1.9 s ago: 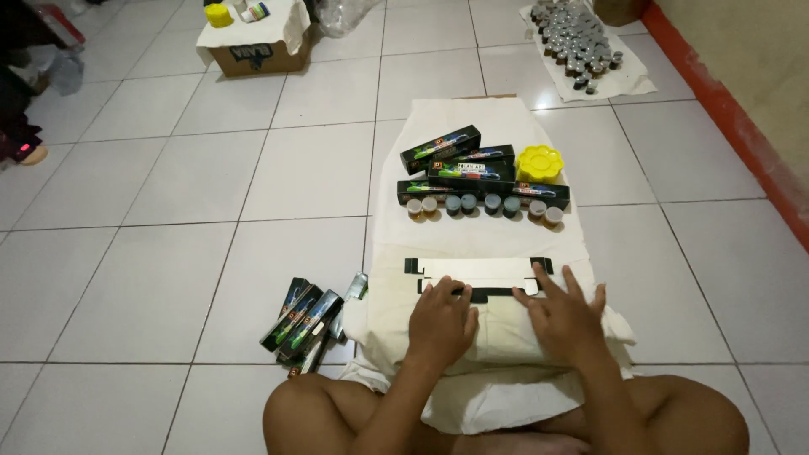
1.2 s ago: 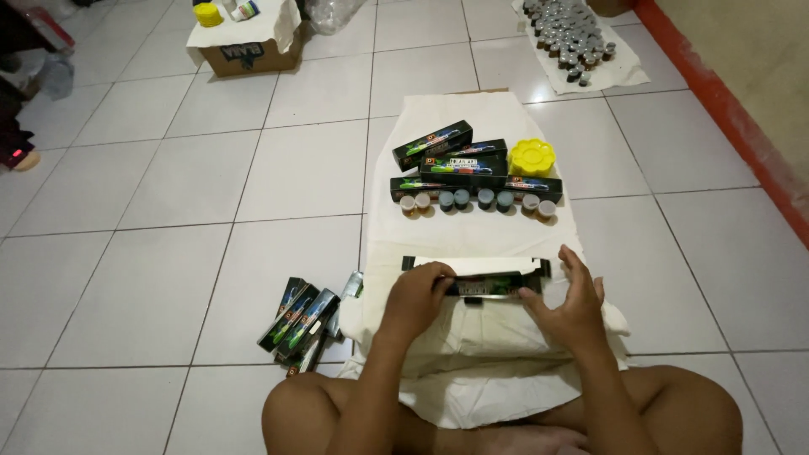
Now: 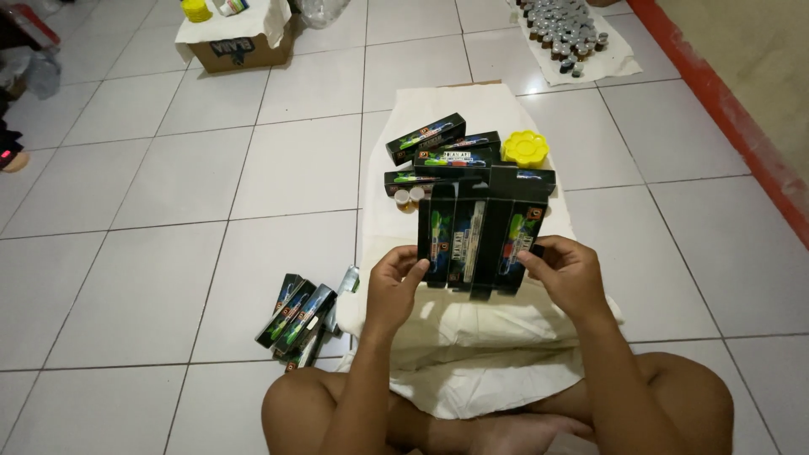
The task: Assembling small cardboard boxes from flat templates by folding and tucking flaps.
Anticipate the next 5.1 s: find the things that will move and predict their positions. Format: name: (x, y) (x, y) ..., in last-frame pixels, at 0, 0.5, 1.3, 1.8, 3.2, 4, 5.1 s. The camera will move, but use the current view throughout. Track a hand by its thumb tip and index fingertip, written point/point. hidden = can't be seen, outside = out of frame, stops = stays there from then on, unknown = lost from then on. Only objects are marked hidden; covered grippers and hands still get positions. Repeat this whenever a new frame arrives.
black printed cardboard box template: (483, 238) (470, 281) (468, 284) (480, 286) (478, 291) (476, 295) (462, 294)
left hand: (426, 266)/(425, 251) (417, 268)/(429, 263) (454, 252)/(441, 221) (466, 255)/(455, 220) (449, 241)/(453, 219) (475, 265)/(452, 216) (446, 258)/(433, 211)
right hand: (522, 257)/(528, 254) (524, 280)/(497, 268) (473, 284)/(465, 269) (485, 251)/(485, 224) (484, 247)/(474, 231) (477, 247)/(464, 237) (479, 251)/(468, 237)

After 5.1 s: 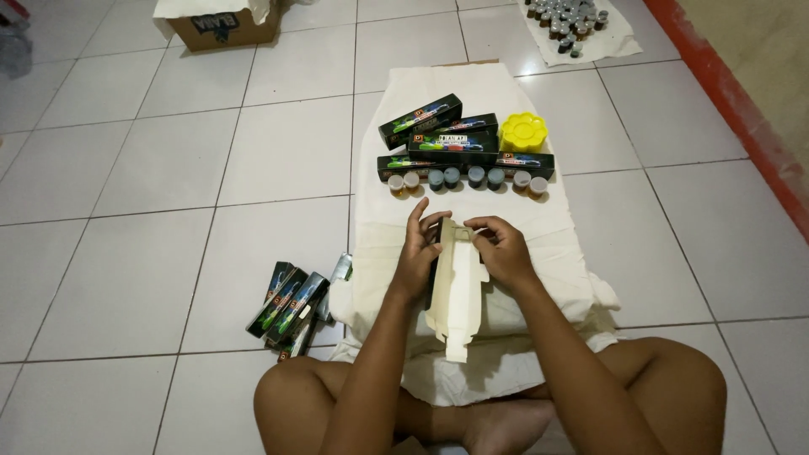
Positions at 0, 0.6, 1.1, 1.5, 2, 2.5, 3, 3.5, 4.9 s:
black printed cardboard box template: (456, 286) (444, 288) (449, 291) (498, 233) (478, 221) (482, 229) stops
left hand: (440, 248)/(427, 200) (431, 246)/(427, 201) (427, 242)/(424, 198) (459, 258)/(431, 254) (423, 222)/(404, 218) (450, 253)/(428, 211) (445, 232)/(429, 214) (443, 230)/(428, 217) (434, 225)/(428, 226)
right hand: (474, 241)/(463, 227) (470, 244)/(467, 234) (479, 242)/(476, 242) (525, 217)/(532, 225) (532, 227)/(538, 231) (541, 222)/(543, 229) stops

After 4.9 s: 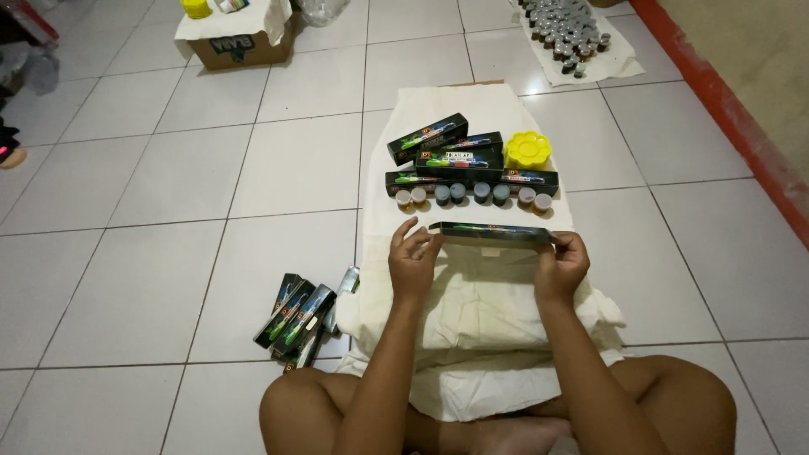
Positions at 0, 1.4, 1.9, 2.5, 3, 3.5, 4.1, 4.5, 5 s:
black printed cardboard box template: (490, 238) (481, 240) (478, 241) (484, 242) (474, 245) (477, 241) stops
left hand: (441, 236)/(435, 237) (430, 235)/(430, 236) (432, 236)/(426, 239) (442, 239)/(437, 228) (424, 249)/(423, 224) (428, 243)/(430, 228) (429, 239)/(431, 223) (423, 233)/(431, 224) (427, 228)/(425, 216)
right hand: (540, 238)/(550, 247) (522, 240)/(539, 235) (518, 240)/(536, 227) (530, 237)/(543, 227) (514, 240)/(529, 231) (518, 238)/(523, 236) (524, 237)/(521, 244) (528, 230)/(521, 225) (515, 236)/(520, 221)

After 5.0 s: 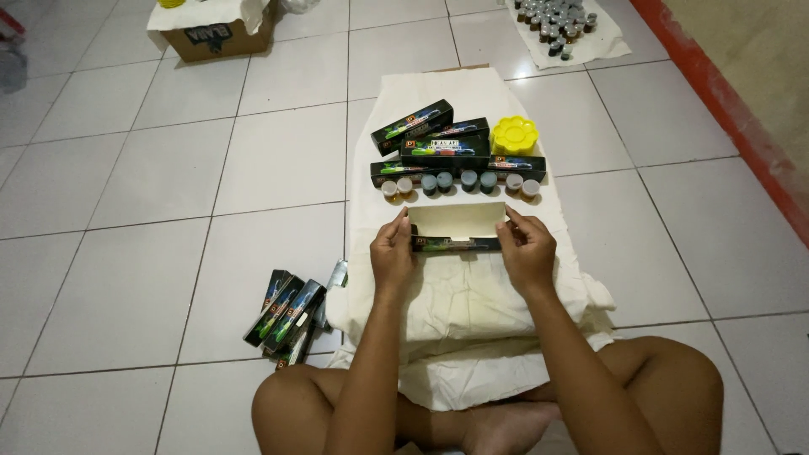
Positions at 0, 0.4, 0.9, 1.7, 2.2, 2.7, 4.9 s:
black printed cardboard box template: (456, 229) (457, 228) (458, 235) (457, 236) (296, 252) (269, 296) (271, 301)
left hand: (411, 221)/(409, 208) (409, 227)/(408, 208) (407, 230)/(412, 222) (420, 235)/(417, 234) (268, 285)/(256, 282) (255, 322)/(238, 318) (257, 325)/(253, 318)
right hand: (500, 225)/(505, 210) (496, 229)/(506, 206) (508, 220)/(505, 219) (506, 240)/(498, 236) (511, 222)/(510, 221) (506, 223)/(508, 222) (766, 316)/(756, 282)

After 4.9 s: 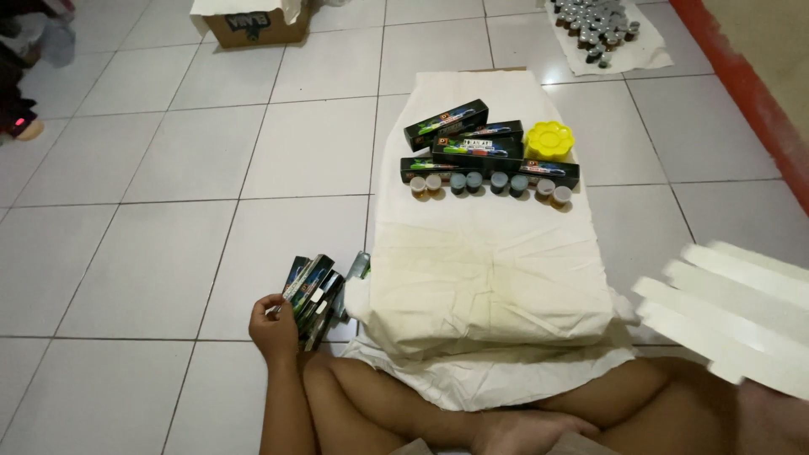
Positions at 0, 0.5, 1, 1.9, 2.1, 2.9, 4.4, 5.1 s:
black printed cardboard box template: (731, 313) (532, 270) (485, 279) (490, 266) (491, 259) (490, 265) (478, 258) (490, 266)
left hand: (285, 306)/(283, 299) (292, 306)/(292, 298) (440, 307)/(439, 287) (465, 312)/(451, 274) (446, 281)/(435, 271) (440, 271)/(436, 269) (423, 276)/(409, 245) (432, 275)/(424, 257)
right hand: outside/(807, 320) (559, 288)/(603, 255) (515, 296)/(518, 270) (535, 302)/(532, 287) (536, 283)/(545, 264) (479, 293)/(486, 270) (520, 288)/(539, 259) (535, 286)/(543, 270)

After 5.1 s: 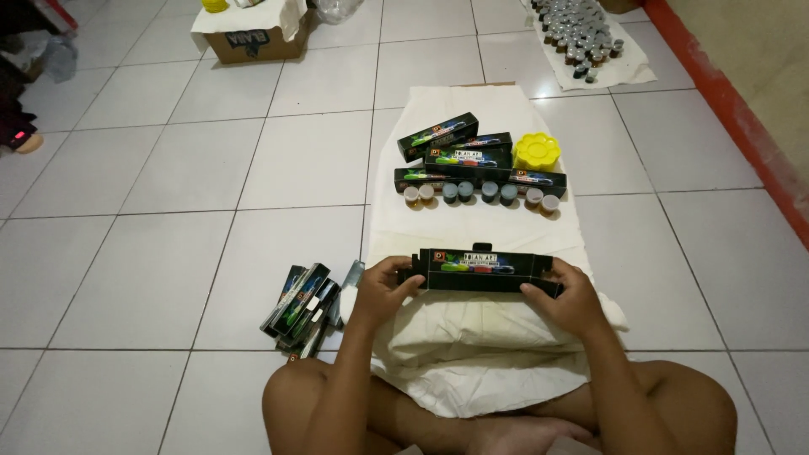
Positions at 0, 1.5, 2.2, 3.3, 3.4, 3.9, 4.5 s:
left hand: (426, 280)/(418, 264) (433, 278)/(426, 270) (437, 280)/(426, 258) (441, 277)/(431, 257) (442, 277)/(431, 257) (451, 295)/(446, 269) (440, 261)/(435, 262)
right hand: (525, 289)/(533, 273) (475, 302)/(477, 278) (496, 303)/(497, 277) (499, 300)/(498, 265) (499, 300)/(498, 265) (505, 290)/(501, 265) (520, 272)/(522, 258)

